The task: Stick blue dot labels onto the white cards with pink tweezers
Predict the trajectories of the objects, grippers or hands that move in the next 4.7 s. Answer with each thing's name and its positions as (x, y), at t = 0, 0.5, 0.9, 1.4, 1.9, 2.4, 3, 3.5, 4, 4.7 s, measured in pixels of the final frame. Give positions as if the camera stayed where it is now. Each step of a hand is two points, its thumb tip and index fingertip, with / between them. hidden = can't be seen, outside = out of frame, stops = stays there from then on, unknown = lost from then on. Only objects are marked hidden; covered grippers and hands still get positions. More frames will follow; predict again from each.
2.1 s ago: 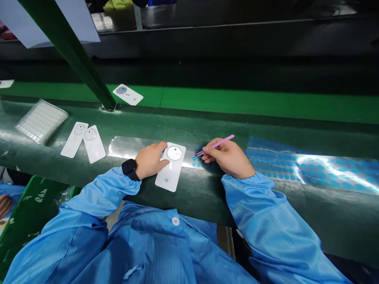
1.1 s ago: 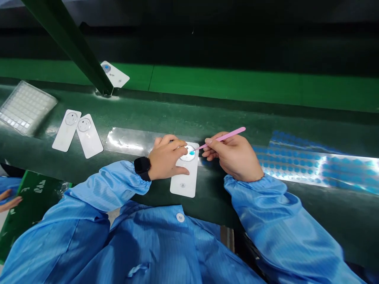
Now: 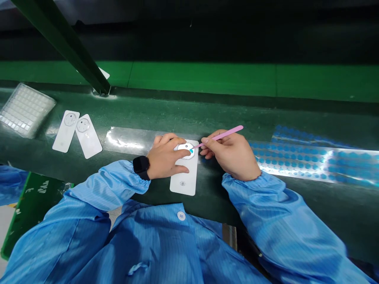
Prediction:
pink tweezers: (219, 137) (219, 137) (222, 137) (222, 138) (223, 136) (234, 133) (236, 136) (234, 137) (259, 132) (227, 142)
white card with circle: (184, 167) (185, 168) (186, 167) (188, 166) (190, 166) (189, 150) (178, 0) stops
white card with circle: (89, 136) (89, 136) (89, 136) (89, 136) (89, 136) (89, 136) (89, 136) hidden hidden (180, 163)
left hand: (187, 172)/(186, 156) (186, 170)/(189, 155) (186, 170)/(189, 154) (185, 170)/(189, 153) (185, 171)/(189, 152) (184, 163)/(189, 138) (142, 82)/(142, 80) unknown
right hand: (197, 138)/(203, 146) (196, 138)/(203, 144) (198, 137)/(205, 142) (199, 137)/(207, 143) (201, 137)/(208, 143) (217, 133)/(217, 138) (221, 138)/(215, 139) (209, 139)/(213, 139) (228, 135)/(232, 137) (204, 147)/(213, 150)

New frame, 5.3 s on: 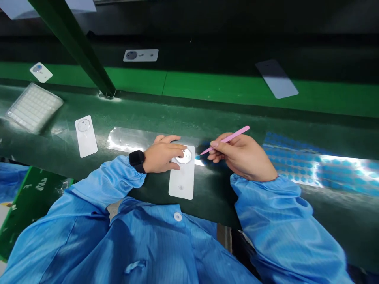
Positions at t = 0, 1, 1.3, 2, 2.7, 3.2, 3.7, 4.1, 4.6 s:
pink tweezers: (224, 140) (217, 144) (217, 144) (218, 143) (218, 143) (217, 142) (213, 138) (208, 136) (208, 136)
right hand: (206, 143)/(211, 149) (199, 147)/(202, 152) (196, 145)/(202, 151) (199, 146)/(203, 151) (197, 144)/(204, 150) (198, 145)/(204, 150) (194, 145)/(201, 150) (192, 144)/(198, 148) (193, 144)/(197, 148)

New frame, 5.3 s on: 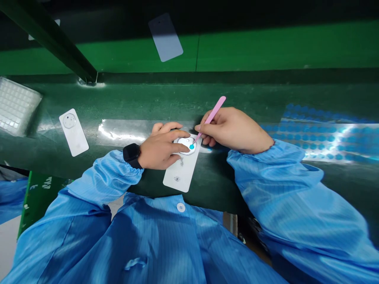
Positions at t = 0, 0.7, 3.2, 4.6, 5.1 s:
pink tweezers: (210, 118) (210, 117) (177, 155) (233, 30) (251, 55)
white card with circle: (182, 163) (181, 163) (184, 164) (165, 10) (165, 10)
left hand: (179, 155)/(187, 153) (179, 156)/(189, 150) (184, 147)/(191, 141) unknown
right hand: (195, 130)/(198, 135) (195, 130)/(197, 134) (163, 168)/(173, 169) (201, 59)/(210, 58) unknown

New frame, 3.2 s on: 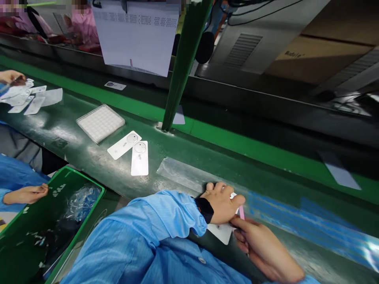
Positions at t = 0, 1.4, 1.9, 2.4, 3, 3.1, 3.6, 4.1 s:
pink tweezers: (242, 211) (280, 147) (299, 167) (327, 195) (313, 206) (299, 195) (290, 192) (290, 192)
white card with circle: (224, 223) (247, 125) stops
white card with circle: (179, 115) hidden hidden (115, 138) (181, 197) (181, 197) (187, 215) (191, 217)
clear sheet of blue dot labels: (266, 213) (266, 213) (281, 220) (301, 229) stops
right hand: (224, 219)/(234, 224) (256, 151)/(261, 153) unknown

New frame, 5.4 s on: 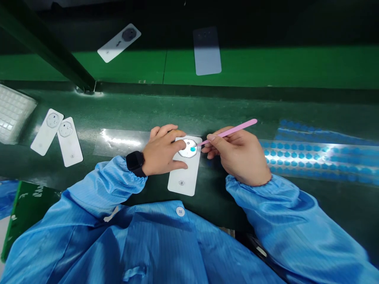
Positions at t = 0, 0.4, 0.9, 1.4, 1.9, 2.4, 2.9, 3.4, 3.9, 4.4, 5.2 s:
pink tweezers: (228, 133) (228, 133) (228, 133) (226, 133) (231, 134) (223, 149) (224, 153) (230, 145) (221, 172) (191, 139) (350, 82)
white card with circle: (185, 166) (185, 165) (185, 165) (184, 165) (184, 165) (184, 165) (185, 166) (185, 165) (182, 165) (177, 151) (171, 56)
white card with circle: (207, 50) (207, 50) (207, 50) (207, 50) (207, 50) (207, 50) (207, 50) (207, 50) (207, 50) (207, 50) (100, 19)
left hand: (185, 167)/(182, 150) (185, 166)/(183, 151) (184, 164)/(187, 151) (185, 165)/(190, 152) (184, 165)/(190, 150) (185, 164)/(189, 150) (184, 164)/(189, 150) (183, 162)/(182, 147) (183, 179)/(180, 165) (167, 149)/(165, 140) (114, 24)/(106, 24)
right hand: (202, 134)/(208, 140) (203, 135)/(208, 142) (202, 135)/(207, 141) (203, 135)/(207, 141) (206, 136)/(211, 141) (202, 148)/(202, 153) (202, 148)/(201, 153) (207, 144)/(208, 148) (207, 166)/(208, 163) (175, 142)/(183, 142) (333, 72)/(302, 87)

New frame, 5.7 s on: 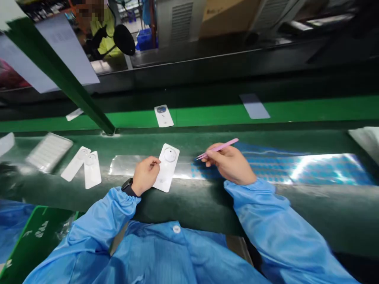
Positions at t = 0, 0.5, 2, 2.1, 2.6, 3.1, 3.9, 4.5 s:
pink tweezers: (217, 149) (212, 152) (202, 157) (201, 157) (201, 157) (200, 158) (202, 161) (201, 168)
white card with circle: (166, 167) (177, 185) (187, 192) stops
left hand: (155, 166)/(160, 164) (174, 176)/(170, 171) (180, 184)/(176, 172) (179, 184)/(175, 172) (180, 184)/(176, 173) (179, 182)/(179, 174) (179, 181)/(183, 174) (179, 181)/(182, 174)
right hand: (205, 152)/(207, 156) (198, 156)/(202, 159) (186, 158)/(192, 164) (185, 158)/(191, 164) (185, 159)/(191, 165) (185, 160)/(191, 165) (188, 163)/(191, 167) (186, 167)/(188, 172)

